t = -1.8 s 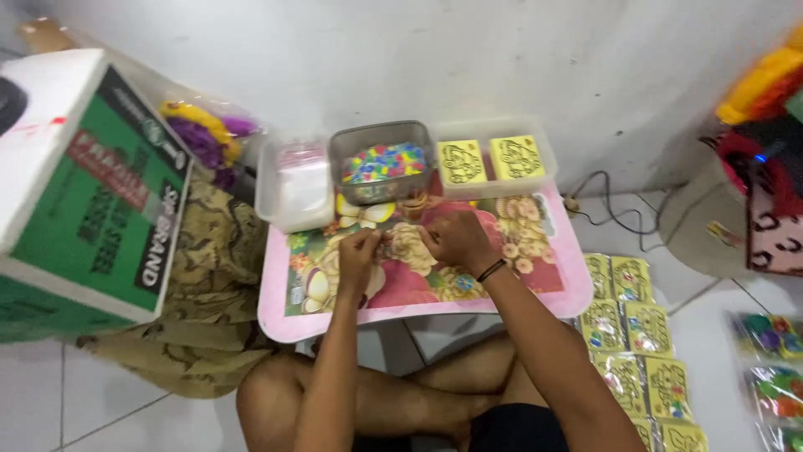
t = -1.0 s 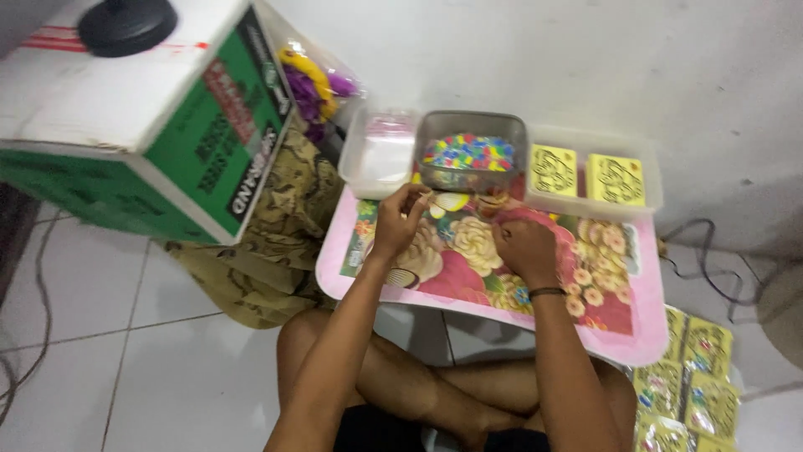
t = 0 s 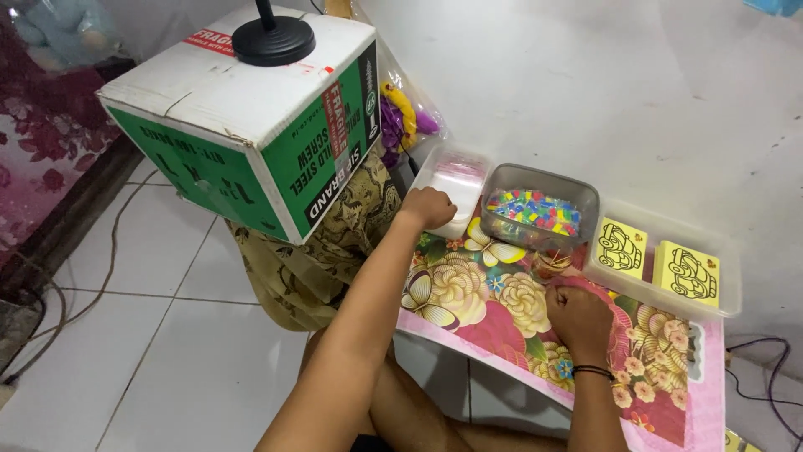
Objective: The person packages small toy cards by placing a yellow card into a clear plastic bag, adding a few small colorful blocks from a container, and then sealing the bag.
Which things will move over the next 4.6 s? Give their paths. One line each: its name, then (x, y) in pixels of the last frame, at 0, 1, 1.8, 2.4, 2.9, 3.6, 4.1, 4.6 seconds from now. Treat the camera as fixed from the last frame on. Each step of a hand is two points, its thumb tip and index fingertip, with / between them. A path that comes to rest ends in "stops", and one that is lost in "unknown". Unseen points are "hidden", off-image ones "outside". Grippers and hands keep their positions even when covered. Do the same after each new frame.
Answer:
clear plastic bag: (454, 188) (480, 189) (564, 294) (560, 288) (562, 290) (566, 288) (577, 290) (571, 288)
left hand: (451, 203)/(444, 213) (476, 188)/(484, 180) (533, 305)/(549, 300) (544, 287)/(525, 254) (539, 283)/(537, 288) (536, 279)/(531, 288) (541, 286)/(532, 298) (542, 285)/(531, 301)
right hand: (556, 295)/(563, 319) (594, 290)/(592, 316) (599, 299)/(597, 297) (604, 301)/(602, 296) (596, 301)/(593, 301) (606, 294)/(599, 300) (631, 304)/(607, 281) (625, 304)/(590, 281)

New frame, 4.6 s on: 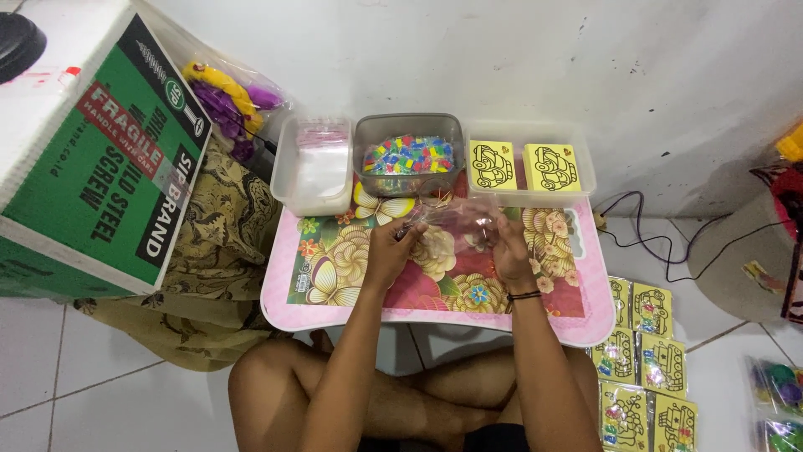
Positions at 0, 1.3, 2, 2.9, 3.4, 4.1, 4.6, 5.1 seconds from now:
clear plastic bag: (454, 218) (438, 226) (432, 218) (440, 220) (439, 211) (450, 210) stops
yellow card with car drawing: (551, 167) (551, 167) (556, 162) (494, 211) (494, 218) (530, 202) (519, 207) (526, 204)
left hand: (428, 225)/(424, 245) (409, 215)/(422, 221) (410, 212)/(423, 217) (405, 211)/(418, 216) (408, 213)/(420, 218) (416, 219)/(425, 223) stops
right hand: (500, 216)/(470, 204) (543, 188)/(552, 174) (535, 177)/(538, 174) (527, 221)/(517, 210) (501, 227)/(526, 200) (547, 221)/(575, 208) (538, 221)/(563, 204) (546, 220)/(572, 206)

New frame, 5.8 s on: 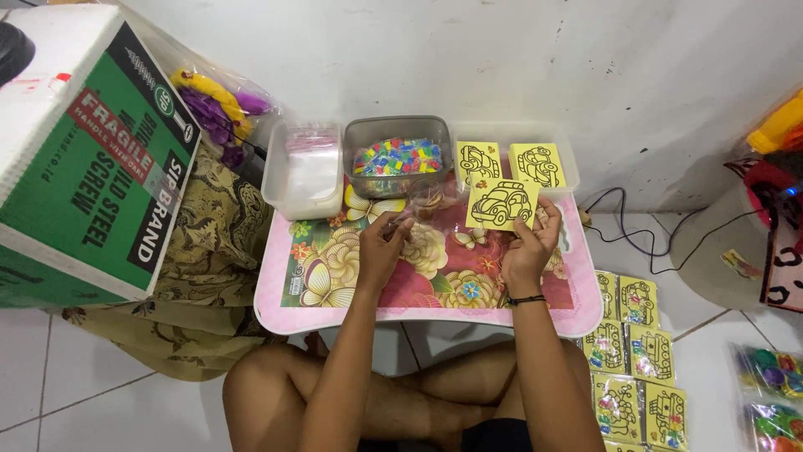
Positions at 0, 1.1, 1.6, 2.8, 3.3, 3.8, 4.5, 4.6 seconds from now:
clear plastic bag: (437, 206) (444, 222) (442, 223) (439, 228) (440, 231) (438, 232) (434, 229) (431, 224)
yellow card with car drawing: (502, 203) (457, 219) (446, 220) (431, 228) (426, 232) (423, 233) (417, 230) (414, 229)
right hand: (522, 216)/(545, 199) (485, 214)/(490, 220) (480, 214)/(484, 210) (473, 222)/(466, 220) (477, 218)/(460, 225) (469, 225)/(460, 230) (517, 202)/(509, 207) (512, 195)/(505, 201)

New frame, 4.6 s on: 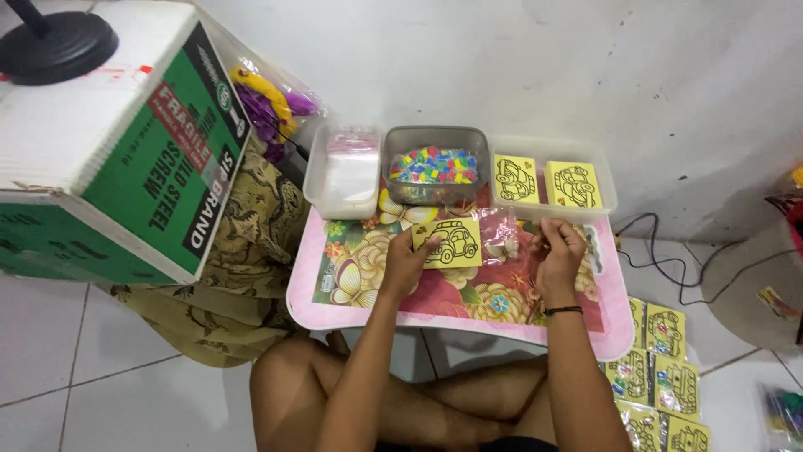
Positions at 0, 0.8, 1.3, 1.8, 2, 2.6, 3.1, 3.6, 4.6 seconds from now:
clear plastic bag: (464, 240) (444, 228) (443, 231) (451, 235) (456, 236) (458, 240) (466, 247) (469, 250) (476, 263)
yellow card with car drawing: (447, 244) (434, 230) (436, 233) (435, 237) (437, 240) (439, 242) (448, 248) (454, 251) (460, 263)
small packet of colorful blocks: hidden hidden hidden (496, 177) (524, 191) (505, 236) (495, 239) (474, 236) (471, 248)
left hand: (442, 238)/(441, 239) (427, 222)/(420, 237) (428, 224)/(422, 237) (429, 228)/(423, 239) (432, 231)/(424, 242) (436, 234)/(429, 242) (442, 242)/(436, 247) (444, 247)/(446, 242) (453, 255)/(449, 260)
right hand: (548, 218)/(540, 223) (428, 166)/(425, 169) (429, 170)/(422, 175) (473, 176)/(470, 170) (528, 205)/(532, 193) (518, 236)/(522, 218) (512, 242)/(515, 218) (487, 244)/(503, 222) (473, 261)/(489, 252)

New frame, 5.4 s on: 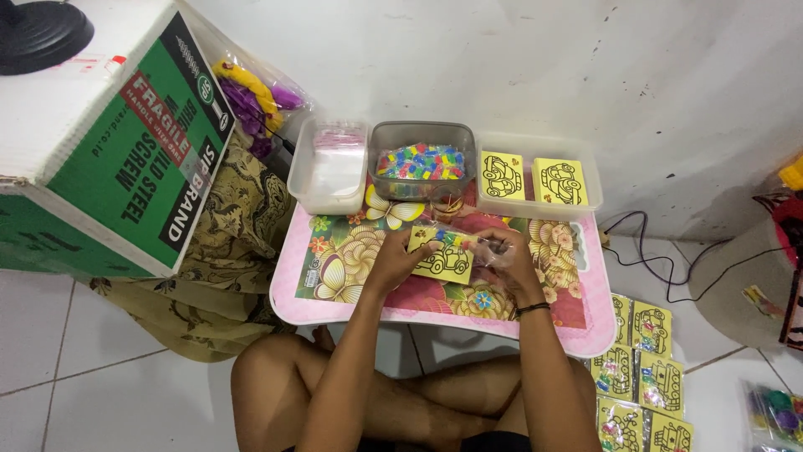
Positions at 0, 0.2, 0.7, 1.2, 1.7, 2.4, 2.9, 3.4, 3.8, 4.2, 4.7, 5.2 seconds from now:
clear plastic bag: (459, 255) (461, 255) (464, 257) (465, 256) (466, 259) (454, 238) (409, 208) (415, 209) (417, 210) (417, 213) stops
yellow card with car drawing: (442, 255) (444, 256) (448, 259) (449, 257) (452, 261) (437, 244) (400, 215) (406, 217) (408, 218) (408, 221) stops
small packet of colorful blocks: (444, 239) (445, 239) (441, 240) (439, 238) (439, 240) (420, 225) (374, 208) (379, 209) (380, 211) (380, 214) (386, 213) (389, 211)
thin wooden stick: hidden hidden hidden hidden hidden hidden hidden hidden hidden (476, 212) (493, 245) (495, 247)
left hand: (435, 247)/(433, 249) (438, 249)/(435, 252) (438, 251)/(433, 260) (440, 253)/(435, 260) (442, 254)/(433, 262) (419, 228)/(421, 244) (376, 211)/(386, 220) (378, 213)/(386, 222) (379, 213)/(389, 221) (380, 214)/(387, 224) (385, 213)/(393, 223) (388, 216)/(396, 226)
right hand: (467, 248)/(471, 243) (468, 249)/(474, 249) (463, 250)/(474, 250) (464, 250)/(468, 249) (462, 251)/(467, 246) (516, 230)/(504, 235) (451, 244)/(459, 213) (450, 221)/(454, 214) (463, 222)/(457, 212) (484, 216)/(481, 213) (503, 252)/(503, 253) (500, 257)/(504, 255)

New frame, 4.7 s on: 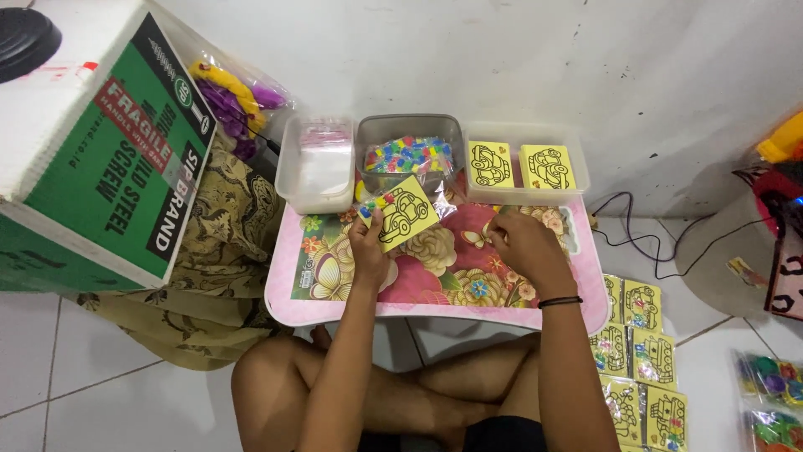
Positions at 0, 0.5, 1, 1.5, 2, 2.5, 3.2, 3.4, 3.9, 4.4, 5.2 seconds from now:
clear plastic bag: (412, 205) (414, 203) (412, 205) (412, 205) (413, 206) (415, 205) (425, 213) (436, 225) stops
yellow card with car drawing: (401, 212) (405, 211) (404, 214) (406, 214) (407, 214) (409, 213) (416, 221) (418, 229) stops
small packet of colorful blocks: (376, 205) (380, 202) (379, 205) (381, 205) (383, 205) (384, 204) (392, 209) (399, 213) stops
thin wooden stick: (484, 230) (486, 232) (483, 236) (483, 237) (483, 236) (484, 235) (496, 228) (492, 220) (452, 199) (439, 198) hidden
left hand: (375, 205)/(384, 214) (379, 208)/(387, 217) (381, 207)/(387, 220) (383, 207)/(388, 220) (384, 208)/(390, 221) (385, 207)/(391, 220) (392, 212)/(397, 224) (397, 217)/(401, 230) stops
right hand: (494, 236)/(494, 237) (491, 241)/(495, 239) (491, 236)/(494, 234) (493, 237)/(497, 238) (489, 238)/(495, 238) (487, 237)/(493, 238) (493, 234)/(497, 233) (501, 228)/(496, 225) (445, 233)/(448, 221) (439, 230)/(442, 214) (470, 234)/(470, 223)

